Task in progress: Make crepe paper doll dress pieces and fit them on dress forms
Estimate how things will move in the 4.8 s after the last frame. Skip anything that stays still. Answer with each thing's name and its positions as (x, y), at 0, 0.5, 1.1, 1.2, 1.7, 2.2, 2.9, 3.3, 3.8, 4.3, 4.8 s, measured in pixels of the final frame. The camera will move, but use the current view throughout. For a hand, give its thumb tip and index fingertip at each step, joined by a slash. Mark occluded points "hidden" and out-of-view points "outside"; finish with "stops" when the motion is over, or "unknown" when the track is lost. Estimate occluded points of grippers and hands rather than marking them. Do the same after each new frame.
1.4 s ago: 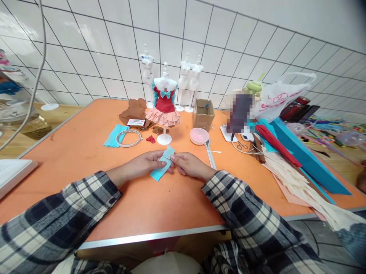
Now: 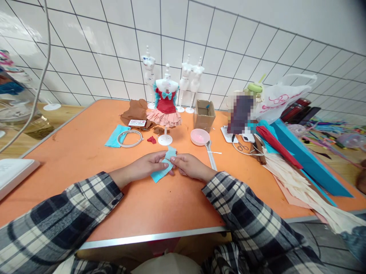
light blue crepe paper strip: (162, 170) (150, 148) (136, 148) stops
small light blue crepe paper square: hidden hidden hidden (144, 152) (174, 153) (174, 153) (174, 153) (171, 152) (166, 151) (166, 147) (166, 147)
metal thread snips: (170, 160) (170, 151) (142, 156) (142, 155) (140, 151) stops
thin white tape strip: (214, 152) (214, 152) (214, 152) (214, 152) (214, 152) (211, 152) (208, 147) (207, 143) (209, 142) (182, 160) (187, 158)
left hand: (172, 165)/(177, 161) (159, 149)/(160, 145) (142, 138)/(146, 135) (146, 145)/(150, 143) (144, 158)/(157, 159) (149, 154)/(160, 155) (151, 155)/(161, 156) (205, 196)/(210, 180) (163, 144)/(167, 143) (183, 153)/(188, 159) (185, 162)/(184, 166)
right hand: (170, 157)/(174, 170) (172, 155)/(172, 153) (151, 161)/(151, 156) (148, 162)/(149, 155) (217, 145)/(216, 148) (215, 154)/(215, 153) (217, 146)/(216, 149) (210, 145)/(210, 147) (213, 140)/(212, 141) (186, 156)/(183, 155) (190, 156)/(183, 150)

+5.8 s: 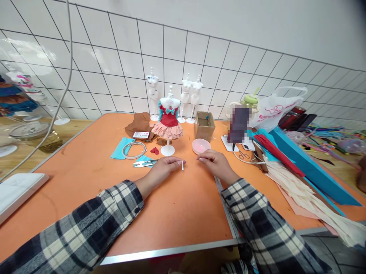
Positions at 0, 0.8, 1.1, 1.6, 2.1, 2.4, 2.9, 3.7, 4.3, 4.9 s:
thin white tape strip: (198, 158) (210, 156) (211, 163) (215, 163) stops
left hand: (184, 162)/(185, 164) (186, 167)/(186, 164) (186, 166)/(185, 162) (185, 166)/(185, 160) (186, 167)/(186, 162) (186, 167)/(187, 164) (187, 168)/(189, 169) (183, 166)/(184, 172) (184, 166)/(184, 172) (183, 170)/(182, 176)
right hand: (199, 159)/(196, 161) (214, 162)/(213, 157) (212, 160)/(217, 155) (184, 170)/(182, 166) (185, 168)/(185, 168) (192, 163)/(191, 164) (190, 163)/(189, 163) (188, 169)/(183, 169) (188, 166)/(186, 161) (188, 170)/(186, 170)

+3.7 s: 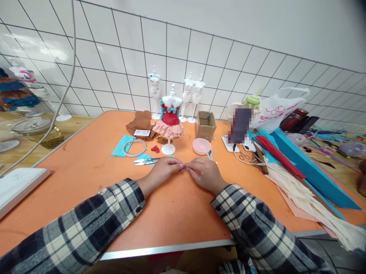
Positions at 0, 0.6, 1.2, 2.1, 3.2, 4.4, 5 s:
short white tape piece with backing: (183, 165) (185, 166) (186, 168) (192, 164) (208, 123) hidden hidden
left hand: (184, 165)/(184, 170) (185, 164)/(184, 171) (183, 169)/(182, 175) (180, 160)/(180, 162) stops
right hand: (189, 168)/(183, 167) (189, 165)/(187, 160) (188, 169)/(187, 169) (197, 163)/(196, 165) (212, 124)/(209, 123) (206, 129)/(205, 126) (183, 161)/(181, 162)

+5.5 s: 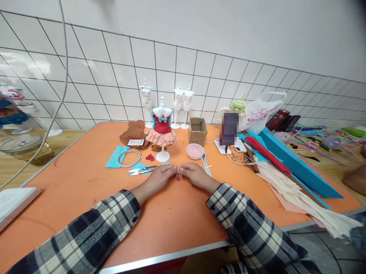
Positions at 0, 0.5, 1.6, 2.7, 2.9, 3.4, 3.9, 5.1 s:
small light blue crepe paper square: hidden hidden hidden (166, 163) (166, 164) (167, 167) (170, 173) (171, 173)
left hand: (179, 167)/(179, 177) (178, 164)/(175, 176) (184, 185)/(182, 186) (185, 184)/(183, 182) (185, 183)/(184, 179) (161, 173)/(165, 171) (169, 178)/(168, 182) (168, 179)/(168, 180)
right hand: (180, 170)/(180, 178) (182, 164)/(183, 169) (191, 173)/(186, 170) (195, 169)/(191, 167) (191, 171)/(186, 172) (175, 173)/(172, 171) (174, 178)/(172, 176) (174, 178)/(174, 179)

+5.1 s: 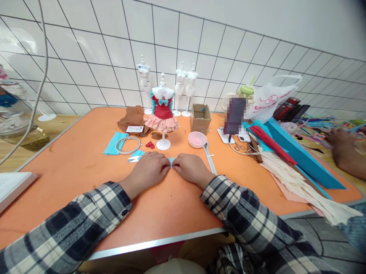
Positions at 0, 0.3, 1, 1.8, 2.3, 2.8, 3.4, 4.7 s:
right hand: (174, 166)/(174, 167) (174, 165)/(174, 167) (174, 165)/(174, 167) (174, 165)/(174, 167) (175, 165)/(174, 166) (175, 166)/(174, 166) (175, 166)/(174, 167) (188, 152)/(187, 151)

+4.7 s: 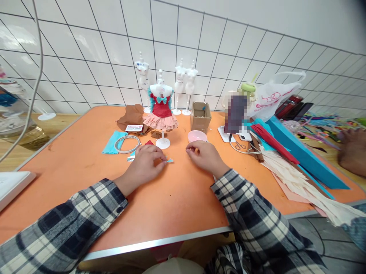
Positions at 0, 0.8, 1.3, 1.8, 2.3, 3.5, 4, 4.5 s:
small light blue crepe paper square: (170, 161) (168, 156) (172, 156) (172, 154) (172, 154) (172, 165) (171, 164) (168, 167)
right hand: (188, 151)/(186, 150) (176, 161)/(175, 162) (171, 157)/(173, 159) (172, 155)/(173, 158) (171, 156)/(173, 158) (172, 168)/(168, 159) (173, 165)/(173, 165) (174, 165)/(172, 168)

